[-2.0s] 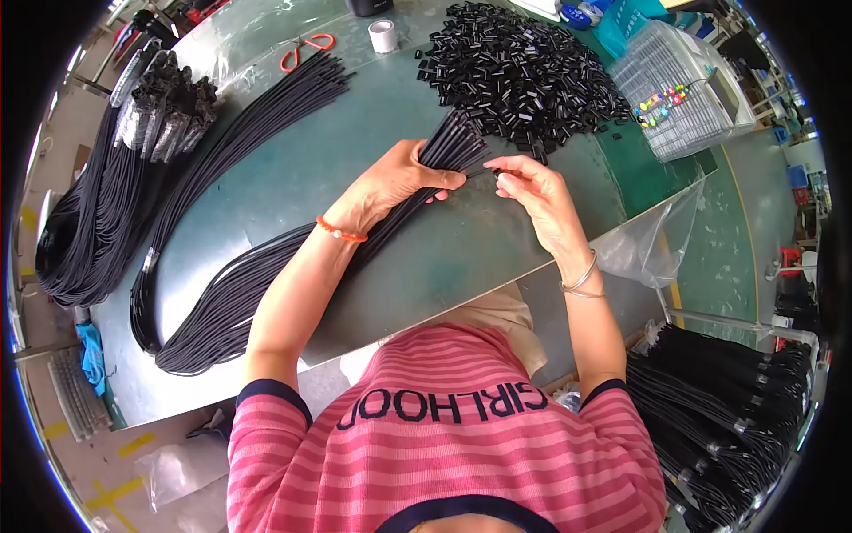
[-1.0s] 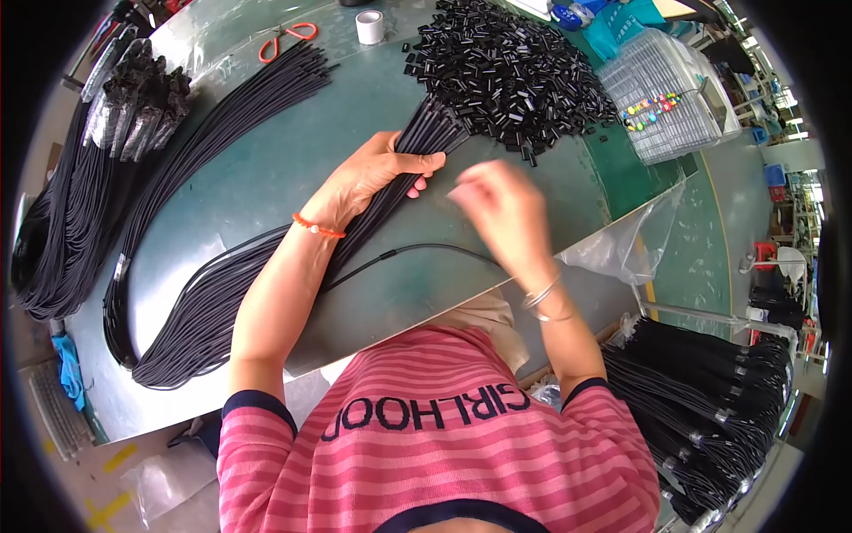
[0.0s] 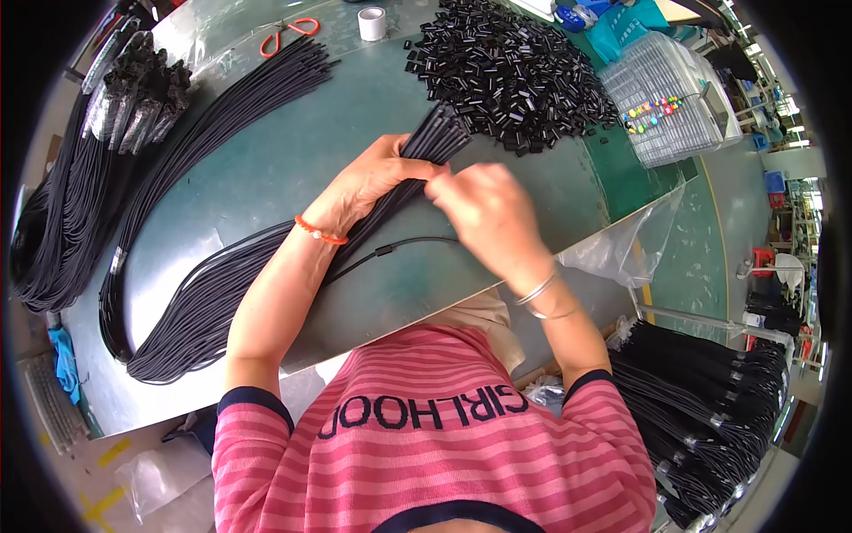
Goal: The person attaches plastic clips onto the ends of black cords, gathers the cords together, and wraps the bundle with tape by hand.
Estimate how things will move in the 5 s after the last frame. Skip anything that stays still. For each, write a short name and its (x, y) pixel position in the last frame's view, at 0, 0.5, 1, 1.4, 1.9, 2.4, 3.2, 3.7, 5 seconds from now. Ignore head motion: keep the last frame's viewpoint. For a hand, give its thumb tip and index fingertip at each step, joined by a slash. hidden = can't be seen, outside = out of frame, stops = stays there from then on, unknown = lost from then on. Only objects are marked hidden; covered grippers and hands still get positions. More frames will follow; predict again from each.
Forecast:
black plastic clip: (445, 201) (403, 241) stops
black plastic clip: hidden (502, 164) (481, 154) (475, 161) (395, 218) (395, 218) (395, 218) hidden hidden
black plastic clip: hidden hidden hidden hidden hidden (506, 147) (408, 216) (408, 216) hidden
black plastic clip: hidden hidden hidden hidden hidden hidden hidden (488, 167) (446, 187)
right hand: (446, 198)/(440, 189) (513, 164)/(515, 157) (491, 151)/(487, 147) (482, 161)/(480, 159) (535, 153)/(538, 142) (516, 149)/(515, 137) (433, 227)/(435, 222) (496, 169)/(498, 156) (455, 189)/(455, 182)

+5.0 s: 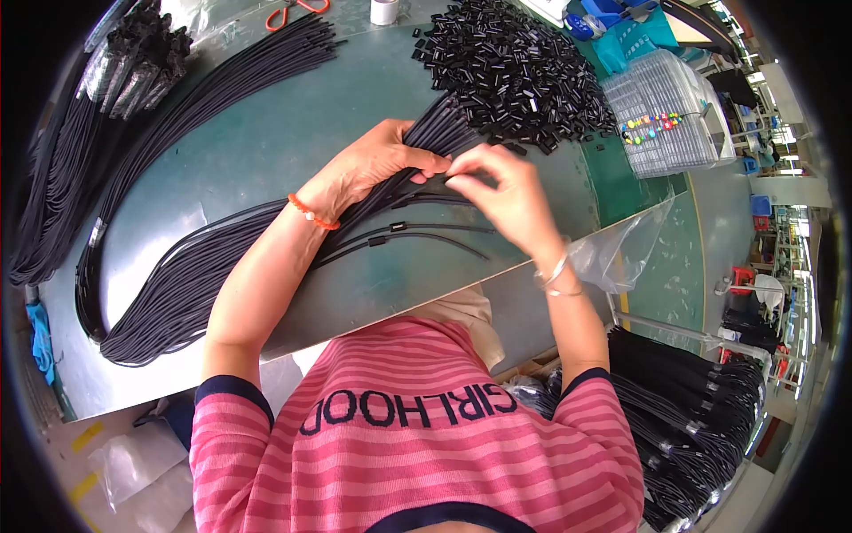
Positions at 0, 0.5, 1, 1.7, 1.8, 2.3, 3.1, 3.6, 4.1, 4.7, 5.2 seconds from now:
black plastic clip: hidden (512, 156) (478, 151) hidden hidden hidden hidden hidden hidden hidden hidden
black plastic clip: hidden hidden hidden hidden (502, 144) (481, 153) hidden hidden hidden hidden hidden
black plastic clip: hidden hidden hidden hidden hidden hidden hidden (488, 143) (477, 148) (444, 162) hidden
left hand: (449, 169)/(446, 158) (446, 169)/(443, 160) (447, 168)/(443, 160) (448, 164)/(443, 160) (447, 164)/(442, 160) (444, 166)/(445, 161) (437, 148)/(434, 143) (445, 153)/(439, 151) (444, 163)/(443, 154) (450, 157)/(443, 152) (446, 155)/(440, 154)
right hand: (455, 179)/(456, 173) (516, 162)/(518, 154) (494, 147)/(490, 140) (444, 197)/(449, 194) (504, 153)/(510, 154) (493, 148)/(491, 146) (463, 163)/(468, 160) (494, 148)/(500, 146) (481, 153)/(479, 145) (448, 166)/(456, 165) (496, 143)/(497, 138)

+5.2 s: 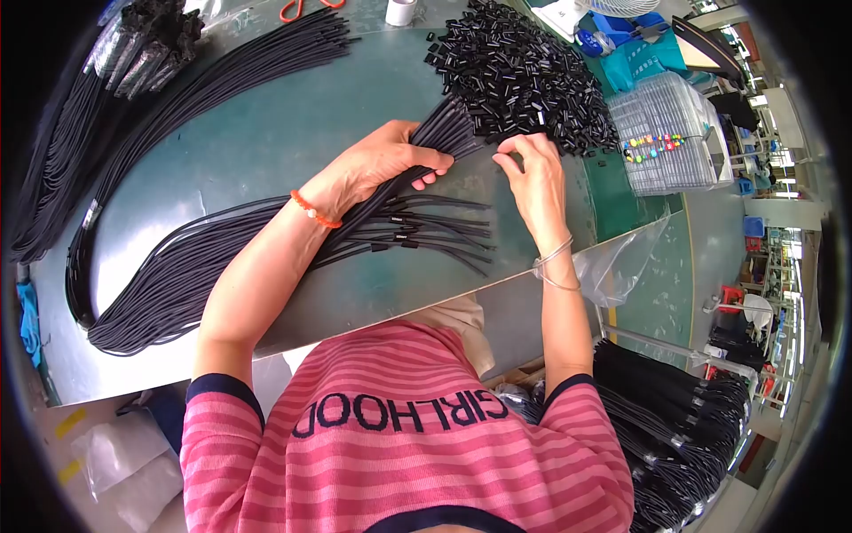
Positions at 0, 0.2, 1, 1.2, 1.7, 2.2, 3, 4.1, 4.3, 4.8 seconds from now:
black plastic clip: hidden hidden hidden hidden (493, 161) (407, 208) hidden hidden hidden hidden
black plastic clip: hidden hidden hidden hidden hidden hidden (477, 147) (390, 225) hidden hidden
right hand: (503, 153)/(504, 148) (494, 158)/(495, 150) (468, 178)/(473, 173) (437, 208)/(441, 202) (494, 168)/(498, 158) (443, 191)/(441, 182) (485, 151)/(479, 145) (410, 237)/(404, 231) (496, 145)/(498, 138) (490, 149)/(489, 140)

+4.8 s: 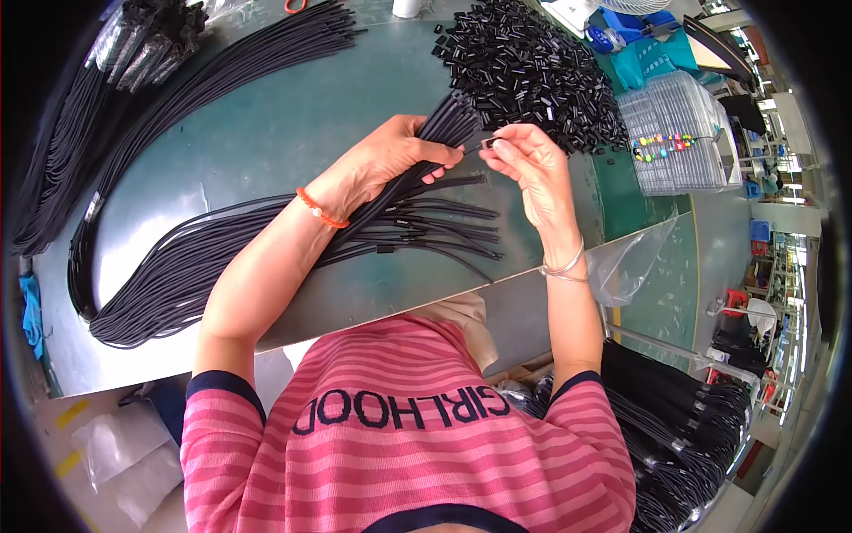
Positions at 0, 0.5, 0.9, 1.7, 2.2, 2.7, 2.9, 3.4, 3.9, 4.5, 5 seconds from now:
black plastic clip: hidden hidden hidden hidden (504, 148) (476, 155) hidden hidden hidden hidden hidden
right hand: (497, 144)/(497, 134) (452, 188)/(457, 184) (522, 150)/(527, 148) (476, 187)/(478, 173) (506, 151)/(504, 140) (493, 149)/(487, 144) (441, 189)/(442, 185) (505, 151)/(509, 141) (502, 147)/(498, 145) (501, 153)/(506, 150) (473, 173)/(479, 167)

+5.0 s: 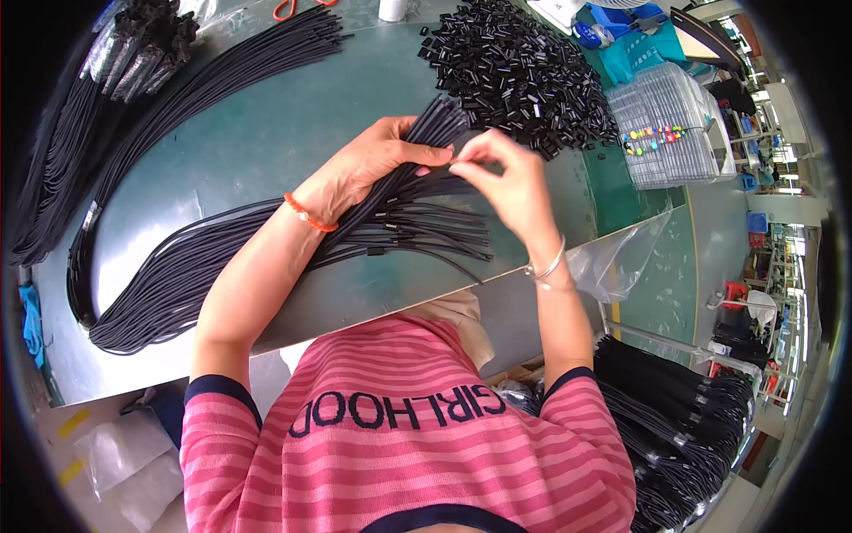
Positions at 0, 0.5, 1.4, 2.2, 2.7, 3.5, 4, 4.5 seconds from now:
black plastic clip: hidden (504, 135) (504, 136) (482, 150) hidden hidden hidden hidden
black plastic clip: hidden hidden hidden hidden (499, 131) (477, 158) (474, 152) hidden
left hand: (456, 157)/(451, 151) (450, 148)/(445, 149) (448, 161)/(447, 153) (452, 168)/(449, 160) (451, 151)/(444, 152) (451, 159)/(443, 154) (452, 153)/(442, 152) (447, 142)/(439, 143)
right hand: (460, 171)/(465, 165) (509, 140)/(517, 138) (503, 148)/(502, 141) (488, 149)/(484, 142) (505, 139)/(508, 137) (487, 147)/(487, 143) (482, 154)/(486, 147) (477, 147)/(483, 145)

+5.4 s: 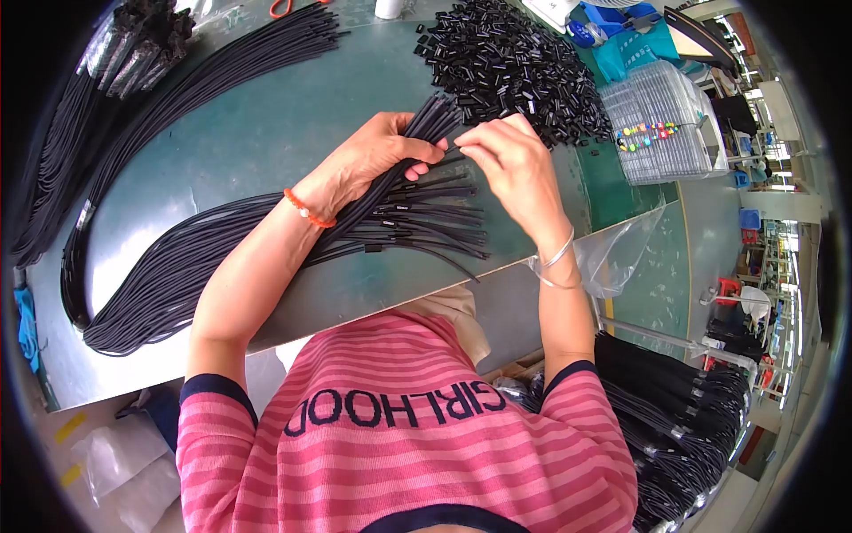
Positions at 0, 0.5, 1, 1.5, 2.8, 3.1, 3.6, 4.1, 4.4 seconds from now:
black plastic clip: hidden hidden (505, 128) (475, 142) (449, 159) hidden hidden hidden hidden
left hand: (445, 154)/(443, 148) (446, 143)/(442, 142) (444, 147)/(443, 144) (446, 156)/(443, 149) (452, 157)/(447, 151) (444, 146)/(438, 142) (447, 151)/(443, 148) (446, 153)/(443, 146) (443, 137)/(440, 138)
right hand: (471, 149)/(474, 143) (419, 190)/(422, 180) (511, 133)/(514, 126) (478, 145)/(472, 142) (461, 164)/(462, 149) (448, 189)/(443, 172) (476, 159)/(475, 141) (478, 141)/(477, 133) (415, 191)/(422, 187)

